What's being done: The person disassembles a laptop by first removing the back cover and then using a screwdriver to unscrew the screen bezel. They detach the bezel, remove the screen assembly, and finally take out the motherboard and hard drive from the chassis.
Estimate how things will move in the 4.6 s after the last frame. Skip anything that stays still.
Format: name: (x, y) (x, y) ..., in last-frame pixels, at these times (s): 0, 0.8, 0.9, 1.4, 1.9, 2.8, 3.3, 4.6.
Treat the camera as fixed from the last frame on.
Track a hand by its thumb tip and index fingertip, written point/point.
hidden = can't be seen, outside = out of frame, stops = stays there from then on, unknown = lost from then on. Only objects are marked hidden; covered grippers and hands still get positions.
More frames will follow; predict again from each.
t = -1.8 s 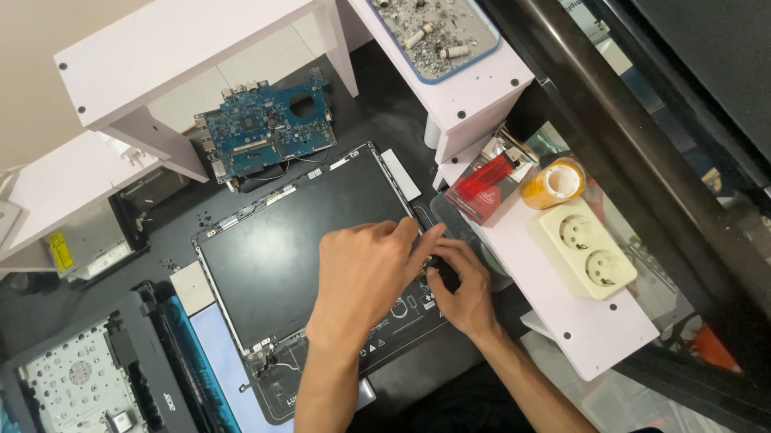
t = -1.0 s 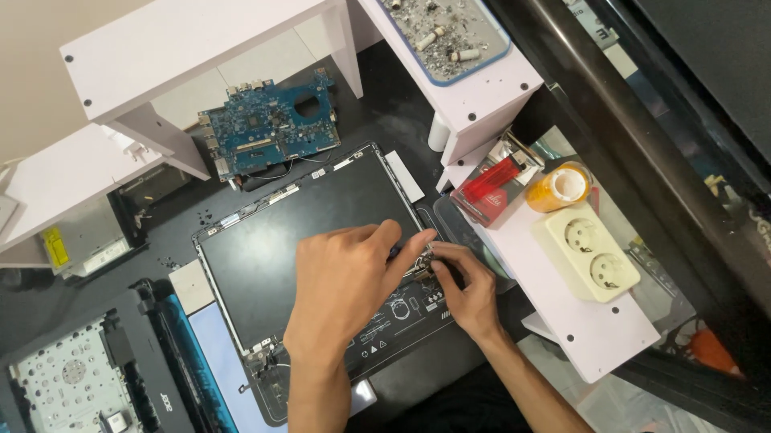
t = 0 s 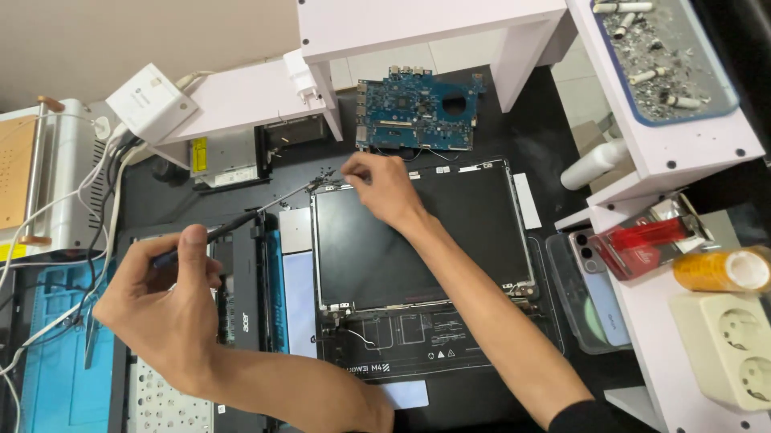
black precision screwdriver with blue cap: (239, 223) (249, 216) (272, 211) (554, 250) (591, 262) (603, 261) (609, 261) hidden
left hand: (199, 225)/(194, 239) (217, 215)/(206, 224) (250, 203)/(238, 210) (556, 246)/(542, 234) (602, 265)/(577, 255) (606, 268)/(586, 258) (615, 271)/(592, 259) (620, 302)/(630, 283)
right hand: (349, 178)/(347, 170) (392, 195)/(386, 176) (441, 224)/(440, 204) (526, 315)/(565, 278) (524, 317)/(565, 281) stops

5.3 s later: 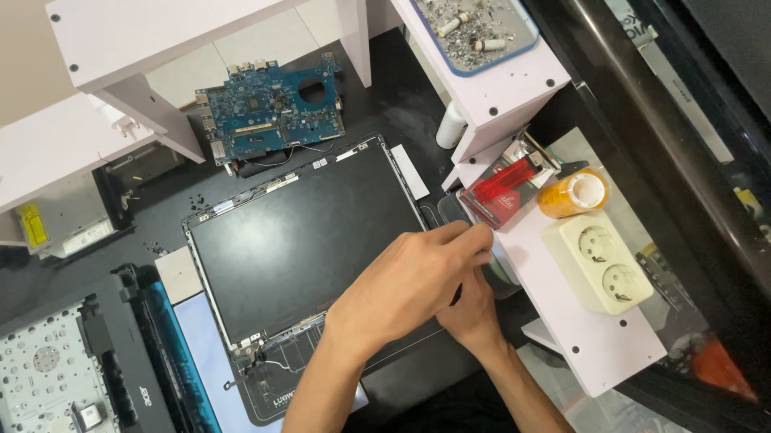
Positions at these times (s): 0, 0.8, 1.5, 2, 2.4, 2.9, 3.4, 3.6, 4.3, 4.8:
black precision screwdriver with blue cap: hidden (466, 255) (463, 259) (452, 258) (450, 257) (447, 255) (445, 254) (445, 250) (427, 233) (347, 239)
left hand: (481, 269)/(472, 253) (477, 261)/(473, 255) (471, 271)/(467, 257) (468, 271)/(460, 253) (466, 269)/(458, 254) (463, 267)/(466, 255) (465, 271)/(460, 256) (461, 270)/(466, 245) (438, 243)/(438, 229) (350, 241)/(358, 224)
right hand: (429, 287)/(448, 255) (425, 287)/(434, 250) (422, 288)/(436, 249) (421, 288)/(431, 251) (421, 287)/(440, 248) (421, 287)/(440, 246) (421, 289)/(442, 249) (422, 288)/(434, 249) (422, 285)/(441, 245) (407, 262)/(409, 236)

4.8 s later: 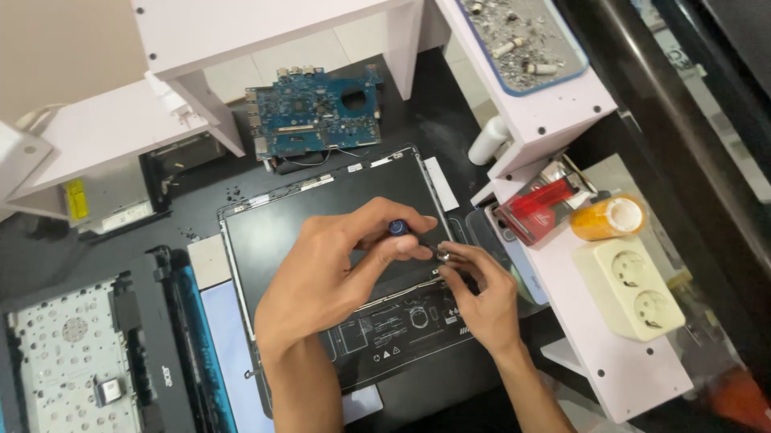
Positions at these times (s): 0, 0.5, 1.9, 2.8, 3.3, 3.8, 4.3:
black precision screwdriver with blue cap: (407, 235) (138, 217) (417, 227) (447, 229) (458, 230) (461, 233) hidden
left hand: (411, 237)/(419, 222) (95, 233)/(103, 215) (414, 214)/(422, 215) (443, 219)/(449, 221) (434, 239)/(460, 223) (432, 249)/(462, 227) (492, 254)/(486, 246)
right hand: (443, 269)/(447, 243) (318, 201)/(309, 190) (434, 288)/(453, 254) (438, 305)/(434, 293) (436, 306)/(438, 298) (437, 302)/(445, 294) (461, 294)/(465, 281)

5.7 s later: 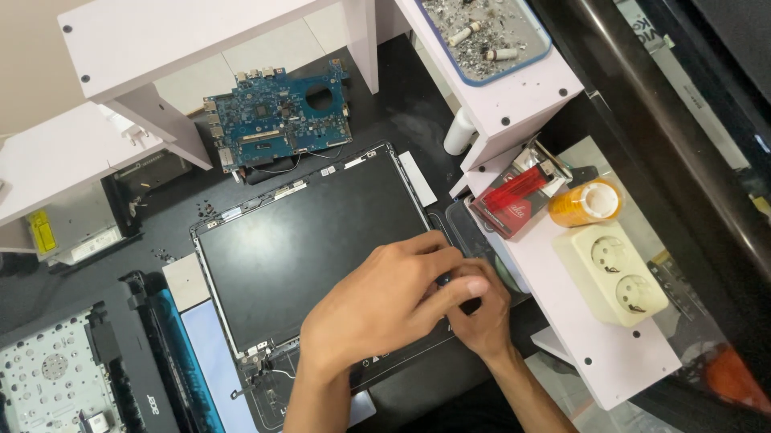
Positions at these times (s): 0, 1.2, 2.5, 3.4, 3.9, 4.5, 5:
black precision screwdriver with blue cap: (442, 281) hidden (441, 280) (440, 280) (433, 277) (429, 261) (372, 257)
left hand: (480, 280)/(459, 279) (457, 283)/(462, 272) (452, 297)/(447, 281) (452, 299)/(444, 280) (453, 296)/(437, 275) (449, 275)/(432, 262) (360, 260)/(355, 248)
right hand: (445, 288)/(454, 269) (438, 289)/(450, 267) (439, 290)/(451, 270) (440, 291)/(450, 269) (437, 291)/(449, 268) (436, 287)/(449, 266) (426, 276)/(431, 245)

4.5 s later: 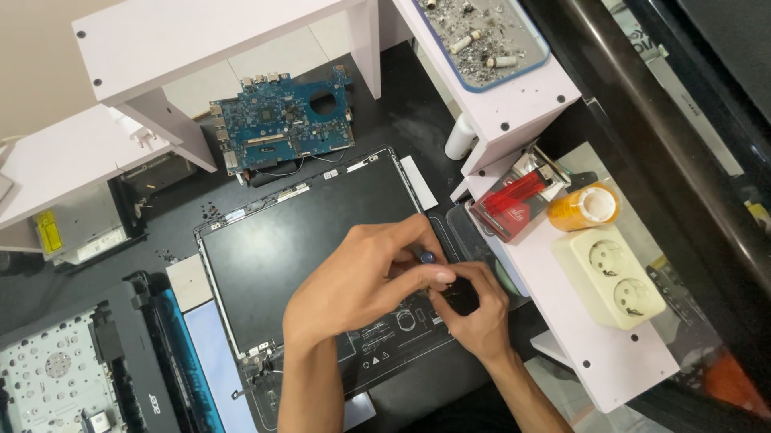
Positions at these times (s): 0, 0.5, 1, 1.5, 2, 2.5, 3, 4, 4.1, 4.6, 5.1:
black precision screwdriver with blue cap: (428, 260) (372, 255) (120, 278) (17, 315) (15, 311) (30, 307) (72, 330) (148, 366) (150, 366) (168, 365) (177, 359)
left hand: (448, 273)/(431, 261) (361, 258)/(356, 246) (21, 303)/(52, 295) outside outside outside (21, 318)/(24, 309) (120, 361)/(127, 352) (124, 362)/(130, 353) (154, 361)/(163, 350) (189, 343)/(170, 347)
right hand: (435, 289)/(448, 267) (425, 276)/(430, 246) (307, 240)/(302, 229) (194, 210)/(192, 208) (203, 208)/(193, 206) (212, 244)/(203, 213) (223, 264)/(209, 235) (253, 350)/(232, 330) stops

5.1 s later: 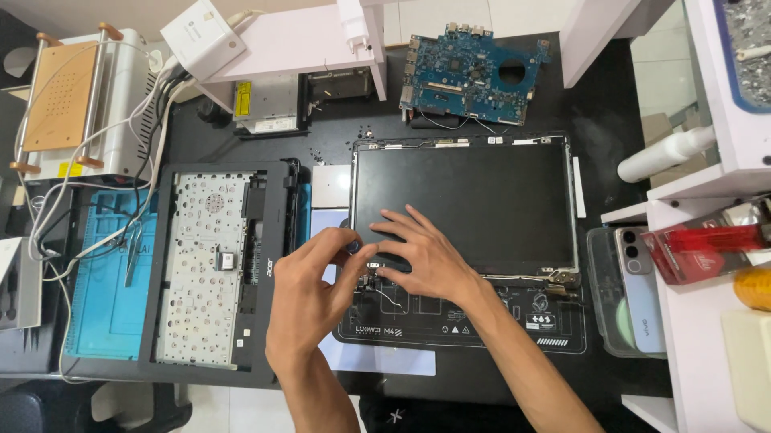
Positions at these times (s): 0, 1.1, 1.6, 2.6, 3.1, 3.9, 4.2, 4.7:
black precision screwdriver with blue cap: (357, 253) (344, 256) (353, 264) (361, 268) (354, 262) (352, 265) (342, 256) (316, 239)
left hand: (370, 244)/(355, 240) (342, 236)/(329, 244) (322, 273)/(330, 256) (335, 274)/(339, 256) (315, 284)/(331, 257) (313, 286)/(332, 254) (305, 274)/(315, 257) (304, 250)/(291, 243)
right hand: (381, 275)/(371, 248) (381, 275)/(372, 251) (380, 275)/(371, 250) (379, 275)/(371, 252) (379, 276)/(375, 264) (379, 277)/(375, 270) (375, 276)/(368, 253) (383, 224)/(378, 216)

